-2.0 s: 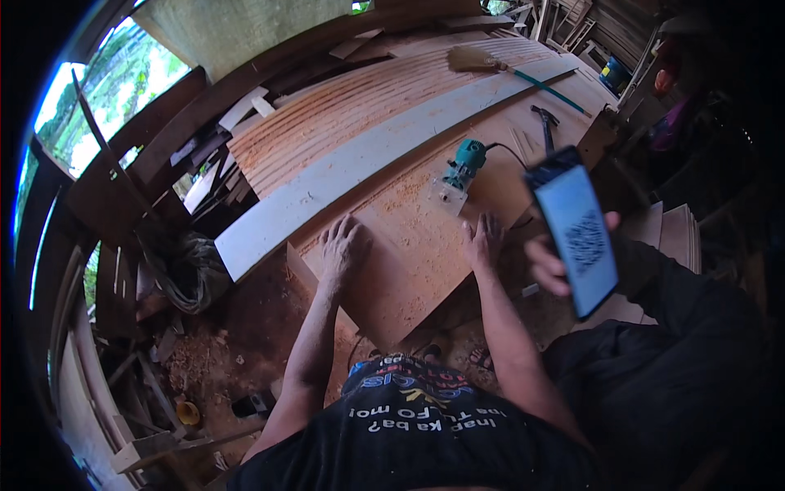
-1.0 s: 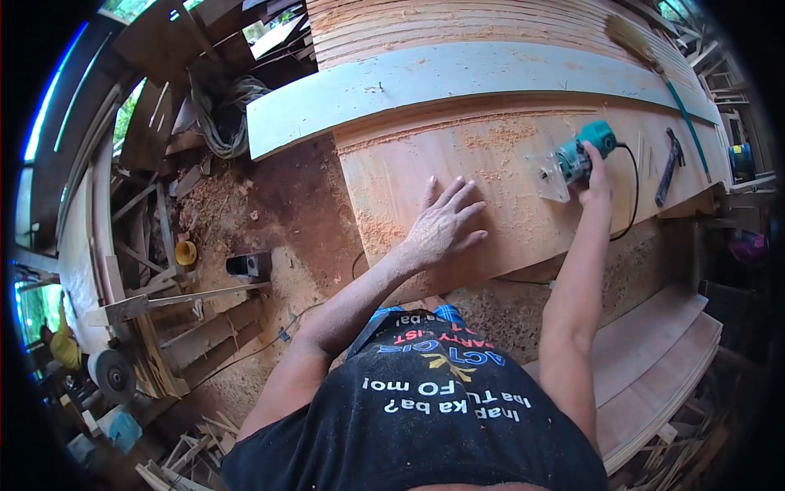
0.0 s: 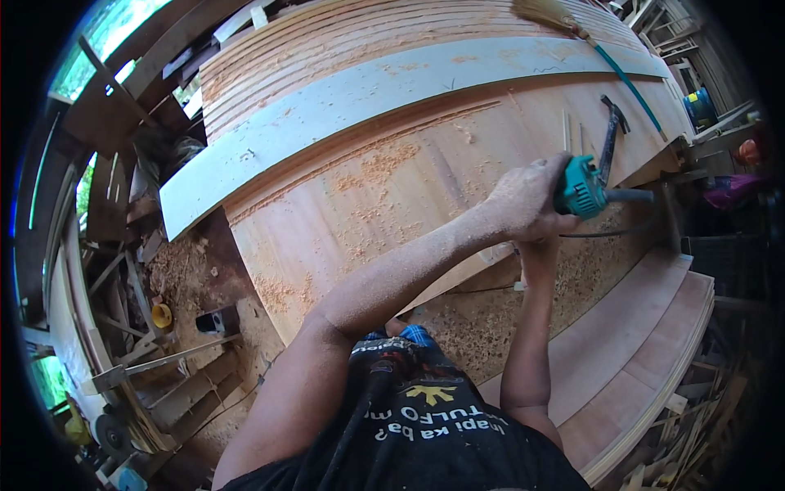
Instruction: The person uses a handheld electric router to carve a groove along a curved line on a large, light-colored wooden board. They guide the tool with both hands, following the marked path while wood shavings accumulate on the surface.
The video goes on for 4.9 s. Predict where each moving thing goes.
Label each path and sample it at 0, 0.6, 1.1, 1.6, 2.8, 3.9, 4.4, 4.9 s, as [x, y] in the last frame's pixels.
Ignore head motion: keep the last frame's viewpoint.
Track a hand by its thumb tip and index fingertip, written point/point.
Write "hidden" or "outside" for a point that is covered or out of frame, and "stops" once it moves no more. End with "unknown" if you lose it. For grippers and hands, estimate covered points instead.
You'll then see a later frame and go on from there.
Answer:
teal electric trim router: [574, 190] [587, 175] [564, 87] [554, 72] [532, 68] [542, 69] [549, 69] [557, 70]
left hand: [572, 225]/[566, 158] [606, 181]/[590, 152] [592, 66]/[593, 66] [587, 40]/[584, 41] [489, 127]/[478, 97] [498, 124]/[492, 95] [506, 123]/[499, 94] [518, 122]/[510, 94]
right hand: [505, 228]/[531, 200] [526, 208]/[549, 184] [530, 98]/[543, 87] [520, 82]/[537, 74] [498, 76]/[527, 77] [507, 75]/[539, 77] [516, 77]/[545, 76] [529, 74]/[552, 72]

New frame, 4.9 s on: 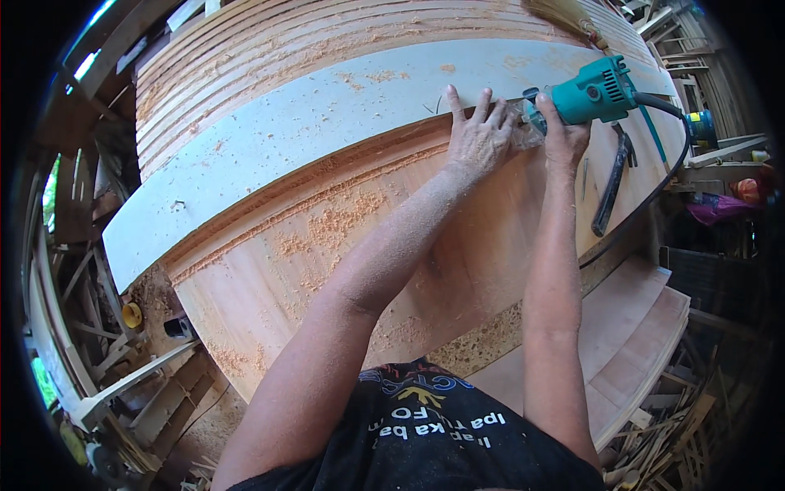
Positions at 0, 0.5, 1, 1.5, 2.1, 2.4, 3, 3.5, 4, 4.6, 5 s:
teal electric trim router: [579, 99] [585, 99] [590, 98] [591, 96] [598, 95] [600, 94] [603, 93] [607, 94] [611, 94] [615, 95] [618, 95]
left hand: [514, 150]/[510, 113] [522, 144]/[516, 110] [529, 143]/[524, 109] [533, 140]/[526, 108] [538, 139]/[535, 107] [540, 135]/[538, 104] [544, 132]/[544, 102] [549, 132]/[549, 102] [558, 132]/[554, 100] [561, 131]/[556, 99] [565, 131]/[560, 101]
right hand: [539, 96]/[567, 94] [548, 94]/[571, 89] [553, 94]/[577, 90] [556, 93]/[581, 91] [563, 94]/[584, 91] [565, 93]/[586, 90] [569, 92]/[592, 93] [575, 92]/[592, 90] [579, 93]/[595, 90] [585, 92]/[598, 90] [587, 92]/[600, 90]

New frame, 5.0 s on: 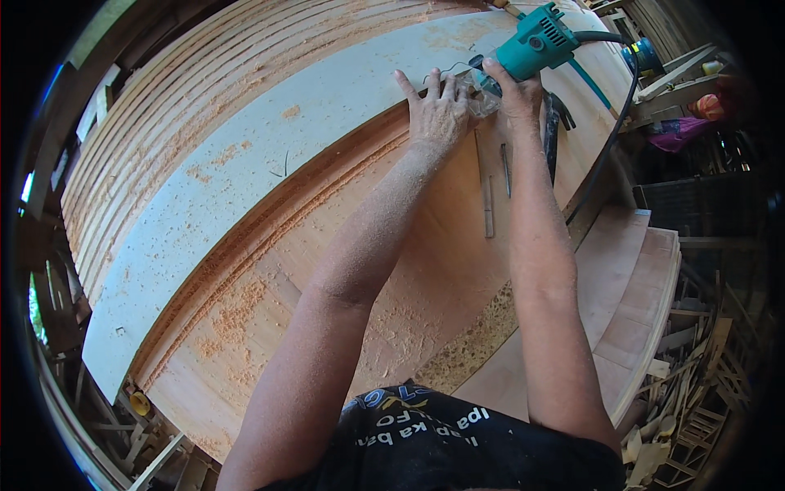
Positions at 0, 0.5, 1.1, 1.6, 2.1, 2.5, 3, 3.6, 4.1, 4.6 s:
teal electric trim router: [526, 53] [531, 52] [538, 51] [539, 48] [541, 49] [545, 47] [543, 46] [547, 45] [549, 43] [555, 46]
left hand: [474, 117]/[458, 84] [476, 112]/[465, 81] [482, 108]/[478, 79] [491, 105]/[476, 76] [484, 98]/[482, 73] [489, 97]/[486, 72] [489, 93]/[487, 69] [489, 92]/[490, 69] [496, 90]/[493, 67] [508, 91]/[503, 66]
right hand: [485, 63]/[505, 54] [492, 61]/[509, 55] [501, 59]/[516, 54] [503, 56]/[518, 50] [509, 53]/[521, 48] [513, 53]/[523, 49] [513, 51]/[525, 48] [516, 51]/[530, 48] [520, 49]/[529, 47] [528, 49]/[535, 46]

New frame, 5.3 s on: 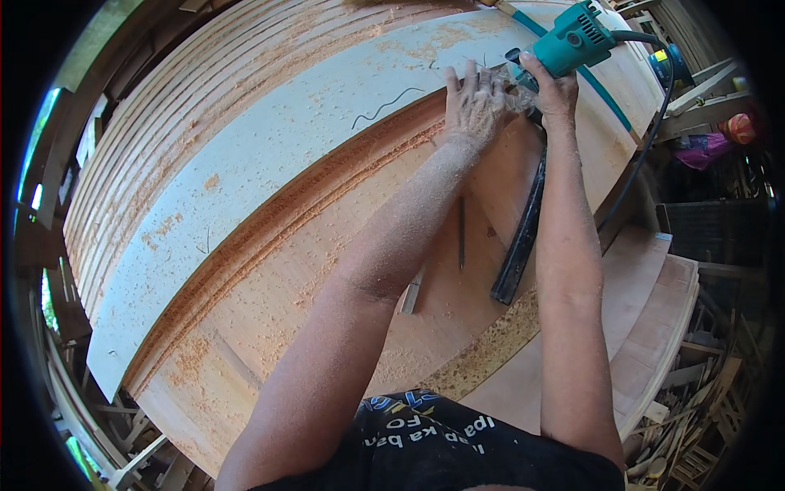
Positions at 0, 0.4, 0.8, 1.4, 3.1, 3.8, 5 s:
teal electric trim router: [561, 50] [566, 51] [570, 50] [570, 50] [568, 51] [575, 50] [586, 49]
left hand: [509, 111]/[493, 75] [501, 98]/[501, 76] [518, 107]/[507, 74] [516, 98]/[508, 72] [518, 109]/[511, 79] [523, 103]/[516, 77] [538, 100]/[529, 74]
right hand: [523, 56]/[537, 51] [527, 56]/[544, 52] [533, 55]/[547, 48] [537, 53]/[549, 50] [535, 57]/[555, 54] [541, 56]/[558, 53] [554, 50]/[565, 50]

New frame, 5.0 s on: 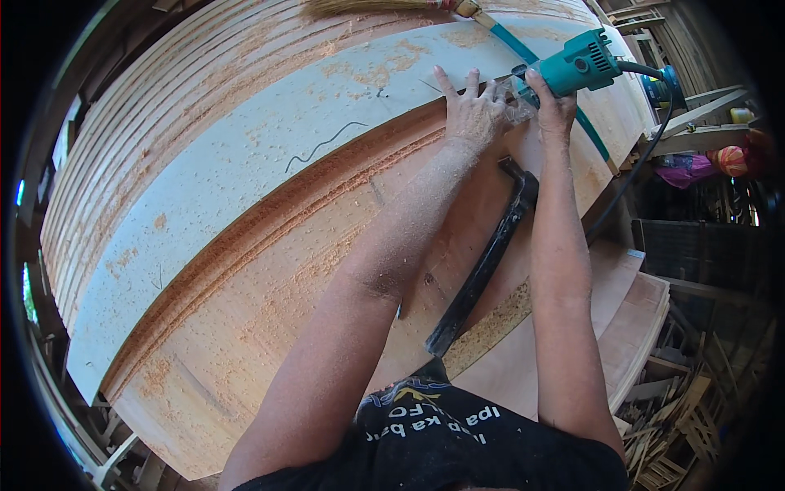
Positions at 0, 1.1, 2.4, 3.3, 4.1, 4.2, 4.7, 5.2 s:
teal electric trim router: [568, 71] [569, 68] [554, 59] [560, 63] [569, 64] [570, 63] [574, 63] [585, 67]
straw broom with teal handle: [487, 22] [487, 22] [446, 3] outside stops
left hand: [505, 122]/[499, 94] [508, 115]/[505, 89] [467, 15]/[456, 2] [512, 115]/[506, 88] [520, 111]/[518, 88] [522, 111]/[519, 88] [525, 107]/[524, 86] [534, 106]/[532, 84]
right hand: [530, 71]/[544, 70] [536, 71]/[551, 68] [524, 64]/[551, 70] [528, 67]/[550, 71] [538, 66]/[556, 68] [541, 66]/[556, 68] [546, 65]/[558, 64] [559, 65]/[566, 61]

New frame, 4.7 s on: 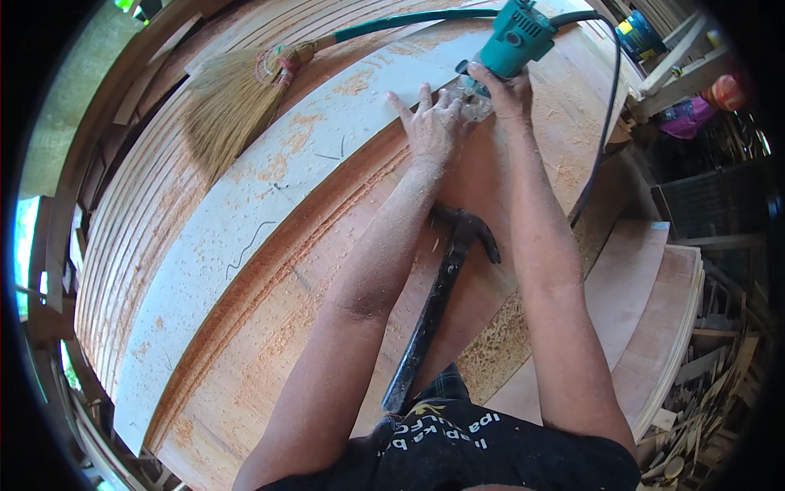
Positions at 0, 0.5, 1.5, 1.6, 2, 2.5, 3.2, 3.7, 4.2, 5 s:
teal electric trim router: [507, 52] [520, 51] [523, 44] [525, 44] [524, 43] [531, 40] [529, 37] [533, 37] [535, 40] [523, 40]
left hand: [467, 124]/[459, 100] [480, 118]/[471, 94] [483, 104]/[472, 78] [483, 102]/[474, 79] [480, 99]/[479, 87] [491, 92]/[485, 83] [489, 92]/[487, 77] [493, 84]/[489, 78] [500, 84]/[493, 75] [487, 84]/[485, 75]
right hand: [472, 68]/[493, 60] [486, 63]/[498, 53] [491, 59]/[507, 51] [493, 59]/[508, 51] [494, 57]/[511, 49] [500, 53]/[512, 47] [501, 51]/[510, 46] [505, 48]/[516, 44] [511, 48]/[524, 40] [505, 48]/[515, 42]

